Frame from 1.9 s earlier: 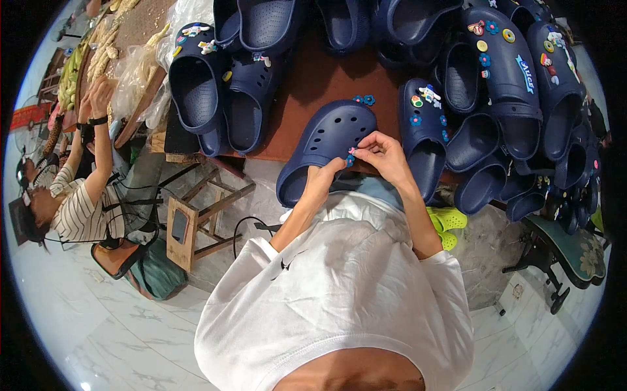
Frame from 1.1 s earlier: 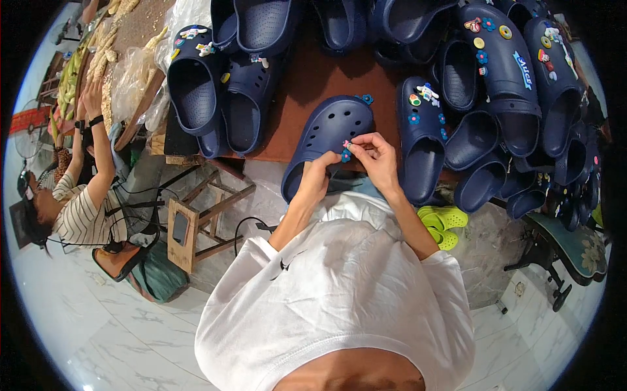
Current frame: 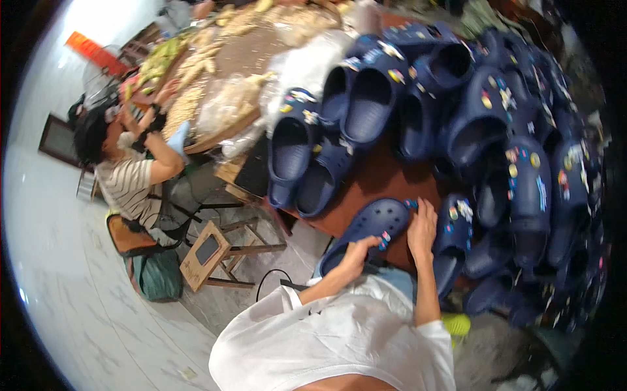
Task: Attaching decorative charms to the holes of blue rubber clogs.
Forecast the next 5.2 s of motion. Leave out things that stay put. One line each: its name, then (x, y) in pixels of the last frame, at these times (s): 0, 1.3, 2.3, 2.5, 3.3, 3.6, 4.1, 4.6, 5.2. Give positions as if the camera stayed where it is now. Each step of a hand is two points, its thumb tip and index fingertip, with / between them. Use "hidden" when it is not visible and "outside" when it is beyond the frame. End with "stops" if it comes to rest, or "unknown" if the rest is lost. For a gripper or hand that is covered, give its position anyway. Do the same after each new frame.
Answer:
navy clog with blue flower charms: (364, 233) (374, 231) (374, 238) (373, 236) (371, 233) (374, 236) (379, 237) (378, 237) (368, 236)
small pink and white charm: (386, 237) (389, 236) (397, 241) (397, 241) (395, 247) (395, 250) (395, 247) (394, 246) (382, 241)
blue flower charm: (413, 205) (410, 231) (404, 235) (403, 232) (402, 240) (403, 242) (403, 238) (401, 237) (389, 232)
left hand: (378, 241)/(380, 237) (381, 239)/(383, 235) (391, 247)/(392, 239) (391, 245)/(392, 237) (388, 256)/(390, 242) (384, 261)/(388, 246) (385, 258)/(388, 241) (382, 255)/(386, 245) (372, 247)/(376, 241)
right hand: (417, 215)/(420, 199) (413, 231)/(411, 227) (408, 238)/(406, 230) (407, 238)/(407, 229) (401, 242)/(416, 215) (402, 245)/(415, 214) (403, 240)/(418, 214) (401, 240)/(420, 223) (407, 238)/(410, 225)

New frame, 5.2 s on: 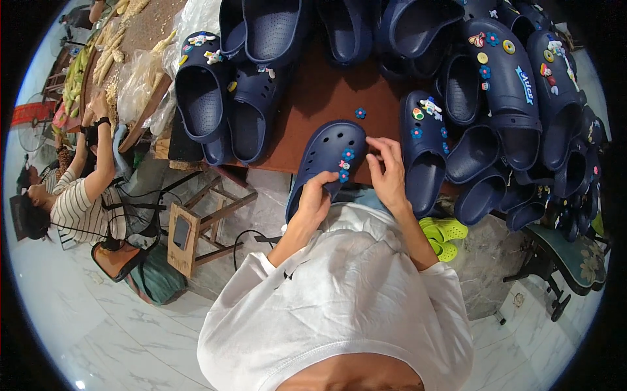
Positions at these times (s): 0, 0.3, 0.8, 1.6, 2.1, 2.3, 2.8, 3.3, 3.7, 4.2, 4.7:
navy clog with blue flower charms: (326, 164) (324, 161) (323, 161) (324, 165) (327, 165) (327, 166) (329, 164) (331, 165) (330, 166) (329, 160) (324, 137)
small pink and white charm: (344, 165) (341, 161) (343, 162) (353, 165) (356, 166) (356, 169) (353, 167) (351, 166) (350, 166) (344, 160) (332, 120)
blue flower charm: (348, 154) (345, 151) (346, 151) (358, 155) (360, 157) (360, 159) (358, 156) (357, 156) (356, 156) (351, 150) (337, 111)
blue flower charm: (361, 113) (361, 113) (367, 114) (362, 145) (363, 147) (365, 149) (361, 147) (361, 145) (360, 145) (360, 143) (345, 105)
left hand: (334, 176)/(337, 167) (332, 169)/(333, 162) (334, 169)/(334, 161) (347, 172)/(345, 165) (349, 177)/(348, 168) (350, 181)/(349, 171) (343, 178)/(344, 170) (339, 175)/(342, 168) (339, 173)/(342, 166) (338, 180)/(336, 162) (330, 143)/(328, 142)
right hand: (372, 156)/(371, 141) (368, 125)/(370, 110) (368, 116)/(372, 110) (367, 146)/(368, 141) (367, 146)/(373, 125) (366, 148)/(368, 123) (364, 147)/(369, 124) (365, 146)/(369, 125) (364, 146)/(373, 127) (363, 141)/(373, 126) (362, 183)/(370, 166)

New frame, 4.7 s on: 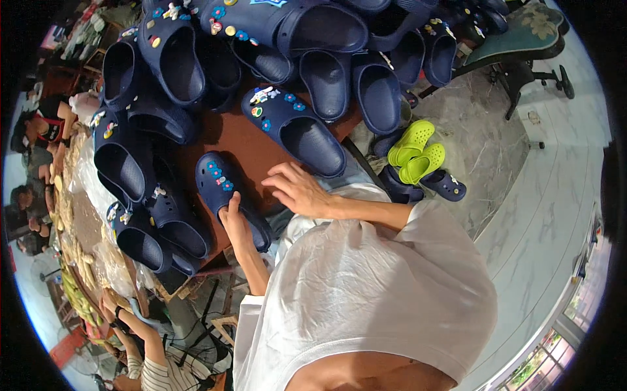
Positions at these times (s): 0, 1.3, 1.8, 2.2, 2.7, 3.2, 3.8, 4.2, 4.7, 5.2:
navy clog with blue flower charms: (227, 195) (227, 197) (227, 198) (227, 199) (233, 196) (235, 196) (224, 199) (216, 211) stops
navy clog with white cartoon and flower charms: (294, 129) (275, 142) (279, 140) (269, 139) (258, 149) (262, 149) (241, 169) stops
small pink and white charm: (220, 181) (219, 180) (223, 181) (223, 181) (229, 178) (231, 174) (221, 182) (217, 189) stops
blue flower charm: (217, 172) (215, 173) (218, 173) (218, 173) (224, 171) (226, 167) (216, 176) (208, 184) stops
blue flower charm: (212, 166) (211, 167) (214, 167) (214, 167) (217, 166) (219, 163) (210, 172) (202, 180) stops
white cartoon dog charm with blue cap: (263, 95) (262, 97) (261, 98) (243, 110) (232, 120) (234, 118) (221, 137) stops
left hand: (235, 195)/(234, 195) (244, 199)/(222, 194) (247, 201)/(224, 197) (249, 197)/(229, 193) (254, 197)/(235, 193) (257, 190)/(243, 191) (243, 200)/(233, 201) (253, 188)/(230, 180) (272, 169)/(251, 148) (332, 127)/(332, 103)
right hand: (275, 198)/(265, 183) (308, 196)/(307, 182) (307, 154)/(299, 123) (301, 144)/(285, 119) (293, 151)/(271, 127) (295, 150)/(272, 128) (302, 147)/(292, 132) (385, 99)/(394, 78) (393, 79)/(395, 66) (393, 81)/(392, 72)

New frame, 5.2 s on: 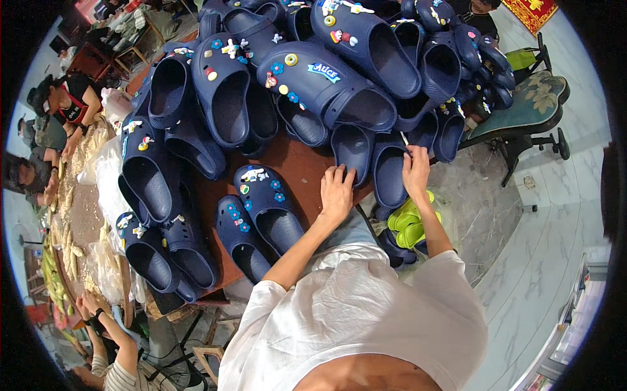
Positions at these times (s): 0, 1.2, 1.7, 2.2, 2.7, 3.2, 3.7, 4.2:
navy rubber clog: (391, 169) (389, 198) (325, 207) (307, 205) (303, 208) stops
white cartoon dog charm: (405, 139) (416, 184) (335, 187) (313, 186) (310, 180) (317, 182) (306, 165) hidden
small pale purple charm: hidden (404, 160) (319, 171) (298, 171) (295, 173) (295, 173) (295, 176) (300, 173)
blue Alice banner charm: hidden (387, 175) (306, 191) (286, 191) (283, 193) (282, 192) (284, 197) (285, 197)
small grey square charm: hidden (385, 151) (298, 173) (278, 174) (276, 176) stops
left hand: (349, 191)/(353, 169) (314, 202)/(313, 182) (296, 221)/(283, 200) (292, 222)/(283, 204) (311, 218)/(303, 196) (310, 217)/(303, 195) (315, 221)/(306, 202) (314, 220)/(306, 201)
right hand: (407, 155)/(408, 148) (416, 209)/(420, 200) (344, 206)/(346, 198) (321, 190)/(324, 182) (311, 183)/(316, 177) (316, 171)/(320, 171) (300, 167)/(306, 158) (297, 172)/(303, 166)

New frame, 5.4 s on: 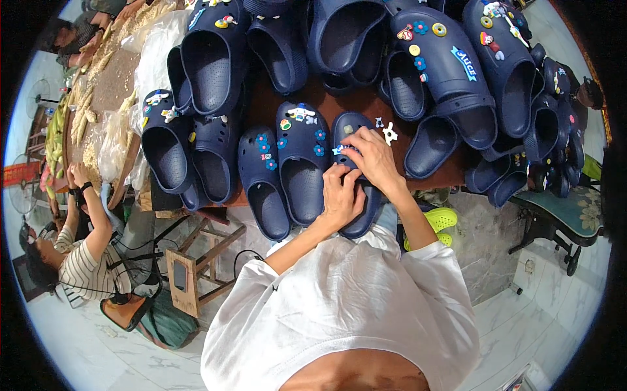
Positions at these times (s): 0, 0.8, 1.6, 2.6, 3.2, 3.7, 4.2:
blue Alice banner charm: (345, 150) (351, 159) (367, 124) hidden (382, 141) stops
small grey square charm: (348, 129) (348, 129) (347, 129) (361, 116) (379, 127) stops
left hand: (358, 187)/(358, 170) (358, 187)/(359, 170) (358, 187)/(360, 169) (359, 187)/(360, 169) (356, 192)/(357, 170) (324, 190)/(313, 169) (308, 152)/(311, 158)
right hand: (345, 152)/(349, 143) (346, 148)/(353, 144) (347, 132)/(364, 117) (361, 119)/(363, 118) (375, 154)/(384, 144) (374, 187)/(383, 162) (377, 185)/(384, 159)

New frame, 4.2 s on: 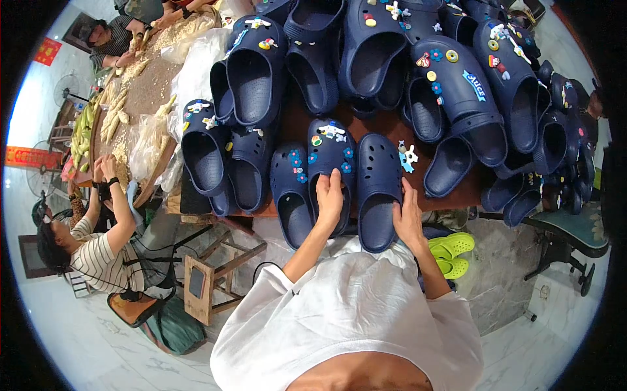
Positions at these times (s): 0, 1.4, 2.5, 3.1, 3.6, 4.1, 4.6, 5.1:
navy clog with white cartoon and flower charms: (331, 171) (387, 198) (381, 196) stops
navy rubber clog: (379, 191) (334, 188) stops
white cartoon dog charm with blue cap: (332, 131) (396, 155) hidden hidden (394, 151) (394, 155) (407, 152) hidden
left hand: (338, 169)/(340, 175) (399, 209)/(396, 188) (386, 163)/(384, 145) (384, 157)/(385, 150) (384, 158)/(382, 143) (384, 160)/(384, 147) (377, 164)/(376, 147) (379, 161)/(370, 149)
right hand: (399, 204)/(406, 179) (405, 166)/(411, 148) (391, 159)/(389, 143) (391, 153)/(389, 142) (384, 149)/(390, 145) (385, 149)/(392, 148) (398, 150)/(408, 146) (389, 155)/(400, 153)

